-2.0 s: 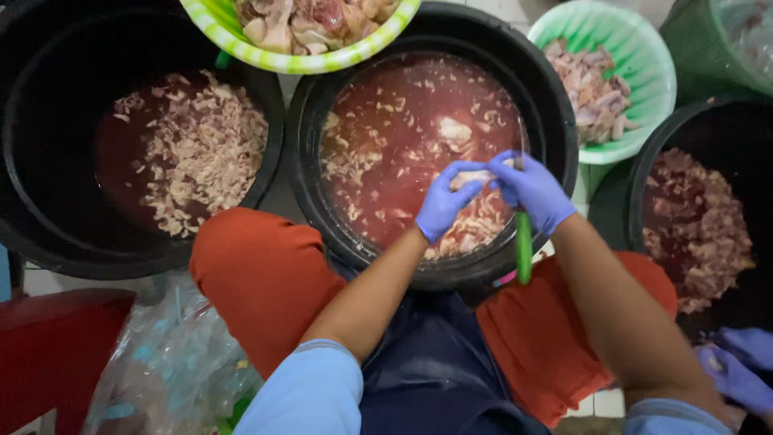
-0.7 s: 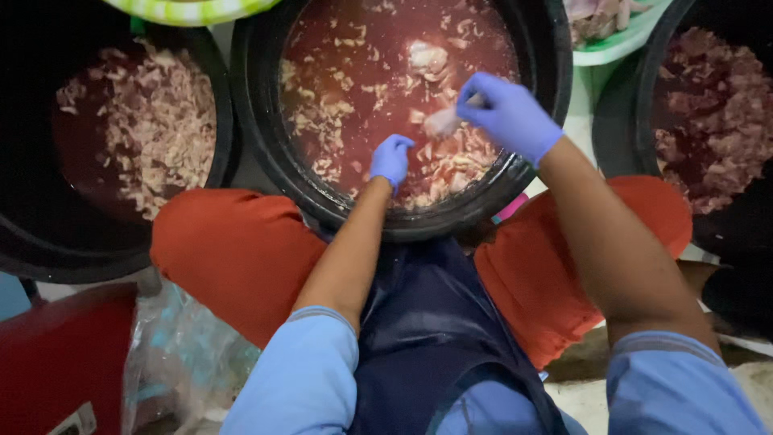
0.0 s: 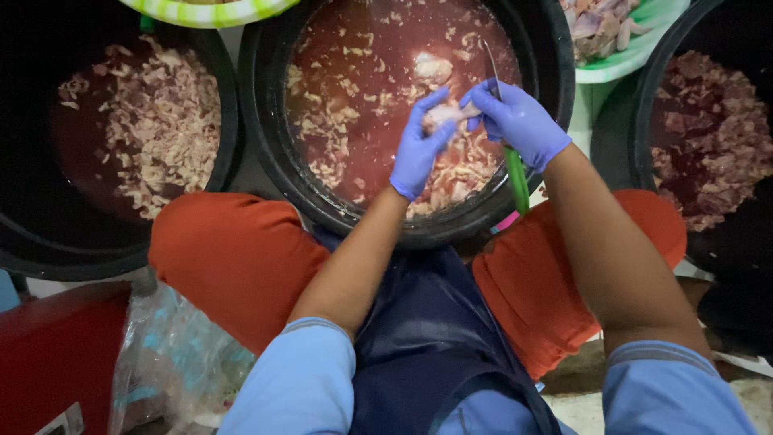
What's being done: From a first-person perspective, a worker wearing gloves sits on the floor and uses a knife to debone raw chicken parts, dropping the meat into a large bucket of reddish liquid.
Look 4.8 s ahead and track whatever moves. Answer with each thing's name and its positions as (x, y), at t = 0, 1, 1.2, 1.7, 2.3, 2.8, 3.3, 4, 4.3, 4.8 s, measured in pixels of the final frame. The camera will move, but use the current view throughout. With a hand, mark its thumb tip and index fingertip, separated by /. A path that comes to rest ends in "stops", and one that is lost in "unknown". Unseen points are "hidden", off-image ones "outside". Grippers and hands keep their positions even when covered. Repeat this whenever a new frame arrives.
green-handled knife: (507, 139) (640, 106) (639, 112) (539, 134) (525, 129) (501, 143) (497, 148) (488, 144) (494, 131) (457, 157)
raw chicken piece: hidden hidden hidden hidden hidden (431, 128) (442, 126) (436, 150) (427, 129) (408, 108)
left hand: (455, 129)/(448, 99) (405, 217)/(395, 205) (407, 217)/(397, 212) (390, 207)/(388, 202) (389, 182)/(388, 180) (417, 122)/(415, 105) (437, 131)/(433, 111) (443, 128)/(456, 110) (431, 133)/(429, 115) (422, 126)/(419, 100)
right hand: (471, 100)/(472, 114) (683, 23)/(689, 41) (665, 21)/(662, 41) (529, 84)/(504, 73) (520, 72)/(492, 68) (470, 90)/(452, 116) (455, 134)/(452, 121) (447, 150)/(438, 136) (461, 94)/(468, 103) (427, 139)/(418, 100)

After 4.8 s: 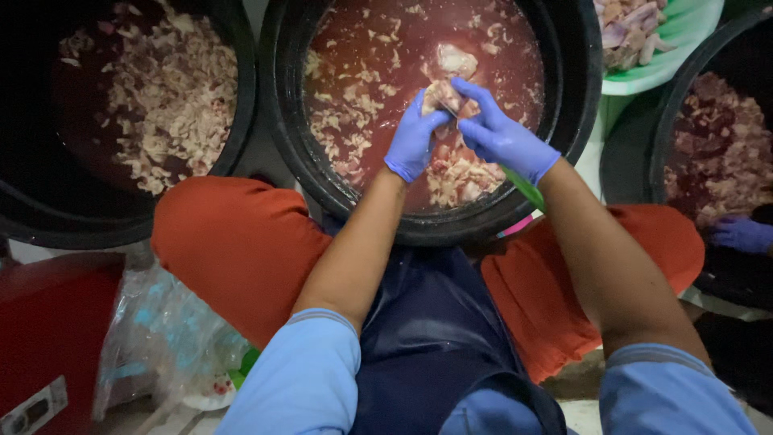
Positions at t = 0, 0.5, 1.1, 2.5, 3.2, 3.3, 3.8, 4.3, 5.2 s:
green-handled knife: (489, 155) (475, 138) (511, 177) (466, 162) (484, 175) (484, 174) (484, 176) (451, 194) (473, 183)
raw chicken piece: (442, 99) (442, 116) (445, 134) (444, 135) (461, 145) (461, 144) (419, 143) (424, 137) (445, 138)
left hand: (452, 120)/(452, 93) (466, 132)/(458, 113) (460, 151)/(451, 125) (447, 156)/(458, 140) (452, 167)/(469, 153) (454, 169)/(469, 154) (428, 145)/(431, 128) (405, 111)/(432, 118) (444, 135)/(444, 132)
right hand: (462, 133)/(455, 92) (454, 132)/(459, 107) (506, 120)/(511, 109) (452, 147)/(455, 126) (479, 131)/(485, 115) (479, 130)/(486, 117) (482, 141)/(489, 116) (425, 175)/(436, 133) (478, 137)/(467, 163)

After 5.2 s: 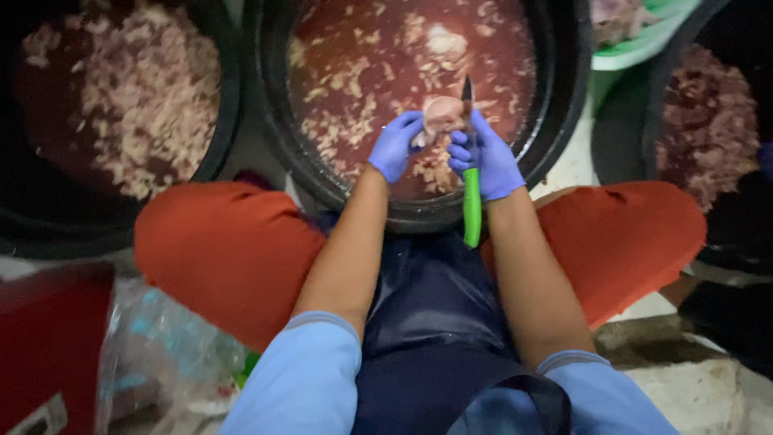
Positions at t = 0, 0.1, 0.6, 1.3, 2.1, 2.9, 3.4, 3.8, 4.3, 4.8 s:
green-handled knife: (470, 163) (484, 152) (677, 79) (612, 102) (539, 132) (611, 100) (658, 79) (641, 77) (523, 145) (520, 134)
raw chicken piece: (440, 118) (455, 108) hidden hidden hidden hidden hidden hidden hidden hidden
raw chicken drumstick: hidden hidden hidden (434, 148) (473, 123) hidden hidden hidden hidden hidden
raw chicken piece: hidden hidden hidden hidden hidden hidden hidden (397, 136) (457, 93) (460, 82)
left hand: (438, 116)/(437, 113) (427, 121)/(429, 121) (418, 188)/(410, 177) (452, 167)/(452, 146) (463, 102)/(483, 123) (464, 174)/(468, 162) (419, 197)/(434, 173) (415, 138)/(411, 144) (448, 99)/(455, 77) (456, 91)/(444, 83)
right hand: (473, 116)/(463, 143) (486, 105)/(475, 132) (664, 52)/(665, 49) (613, 34)/(587, 34) (497, 110)/(494, 107) unknown

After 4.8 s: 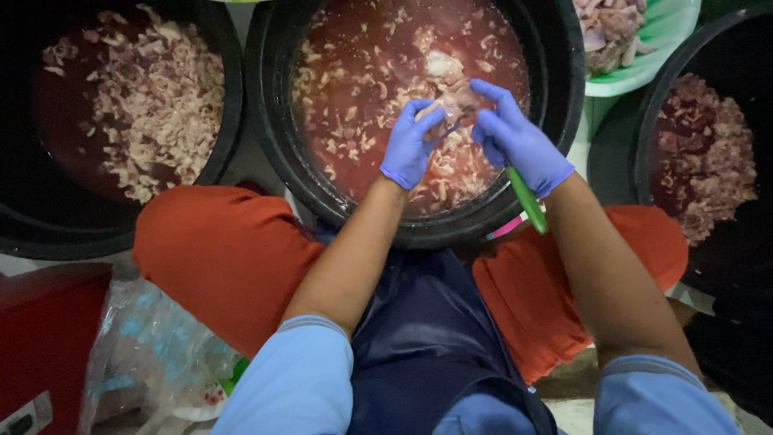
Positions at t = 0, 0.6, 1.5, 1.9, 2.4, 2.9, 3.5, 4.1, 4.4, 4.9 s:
green-handled knife: (505, 160) (483, 167) (468, 145) (507, 133) (499, 154) (495, 142) (475, 173) (495, 158) (481, 168) (607, 117)
raw chicken piece: (449, 109) (438, 115) (432, 128) (433, 128) (430, 122) (454, 112) (425, 118) (426, 116) (437, 115) (596, 37)
left hand: (446, 117)/(435, 108) (454, 126)/(442, 106) (441, 121)/(432, 109) (445, 129)/(437, 114) (443, 133)/(436, 114) (424, 133)/(436, 130) (405, 104)/(425, 92) (415, 112)/(420, 88) (418, 108)/(433, 86) (416, 130)/(410, 124)
right hand: (481, 121)/(475, 92) (465, 120)/(455, 110) (443, 134)/(442, 105) (486, 106)/(481, 86) (469, 124)/(471, 101) (474, 114)/(466, 102) (445, 170)/(427, 145) (470, 142)/(453, 101) (447, 146)/(438, 114) (607, 56)/(613, 42)

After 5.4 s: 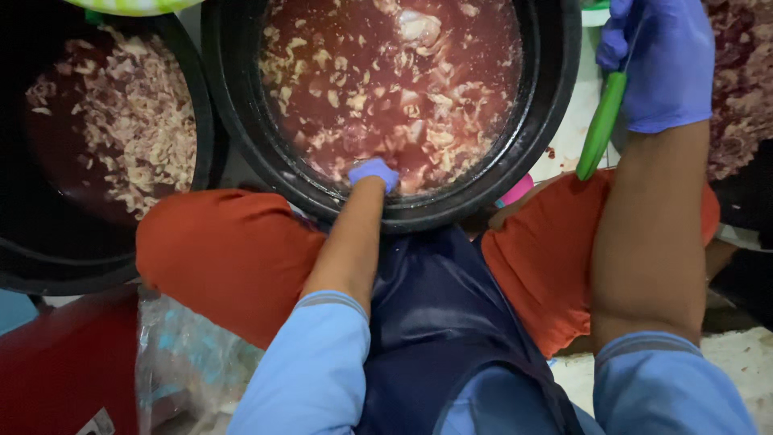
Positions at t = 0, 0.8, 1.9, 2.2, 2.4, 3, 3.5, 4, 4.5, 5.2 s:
green-handled knife: (620, 69) (463, 152) (442, 126) (483, 105) (487, 112) (438, 172) (428, 160) (436, 174) (418, 157) (463, 153)
raw chicken piece: hidden (414, 115) (401, 107) (412, 118) (404, 123) (385, 141) (397, 133) (387, 137) (389, 138) (363, 136)
left hand: (396, 180)/(383, 179) (416, 138)/(414, 122) (413, 126)/(417, 106) (412, 139)/(409, 111) (400, 146)/(402, 123) (399, 157)/(391, 136) (412, 153)/(411, 137) (397, 149)/(390, 124) (415, 148)/(405, 120) (372, 146)/(365, 125)
right hand: outside/(636, 7) (425, 134)/(435, 87) (419, 120)/(410, 92) (457, 77)/(456, 53) (461, 80)/(466, 58) (408, 151)/(406, 125) (403, 143)/(411, 116) (410, 145)/(416, 119) (388, 146)/(392, 119) (467, 101)/(468, 110)

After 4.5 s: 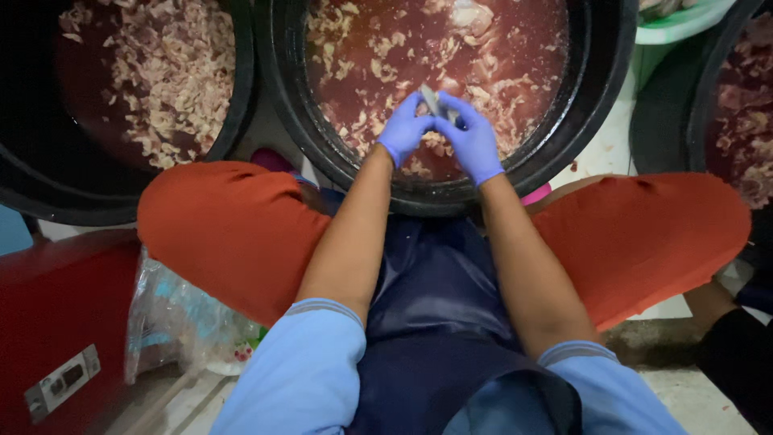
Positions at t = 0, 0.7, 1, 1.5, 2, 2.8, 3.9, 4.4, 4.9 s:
green-handled knife: (457, 138) (498, 144) (463, 155) (459, 157) (458, 155) (459, 150) (479, 145) (476, 145) (490, 152)
raw chicken piece: (431, 114) (403, 108) (422, 107) (419, 107) (430, 115) (436, 110) (421, 108) (454, 99) (453, 93)
left hand: (455, 128)/(449, 98) (410, 120)/(407, 98) (423, 118)/(417, 77) (425, 89)/(429, 86) (447, 99)/(444, 92) (442, 118)/(444, 106) (431, 104)/(434, 88) (447, 123)/(460, 89) (453, 121)/(448, 119)
right hand: (428, 121)/(438, 95) (513, 90)/(511, 101) (443, 117)/(444, 90) (446, 117)/(438, 107) (446, 114)/(444, 111) (434, 114)/(446, 107) (482, 101)/(461, 103) (483, 96)/(469, 124) (489, 100)/(477, 130)

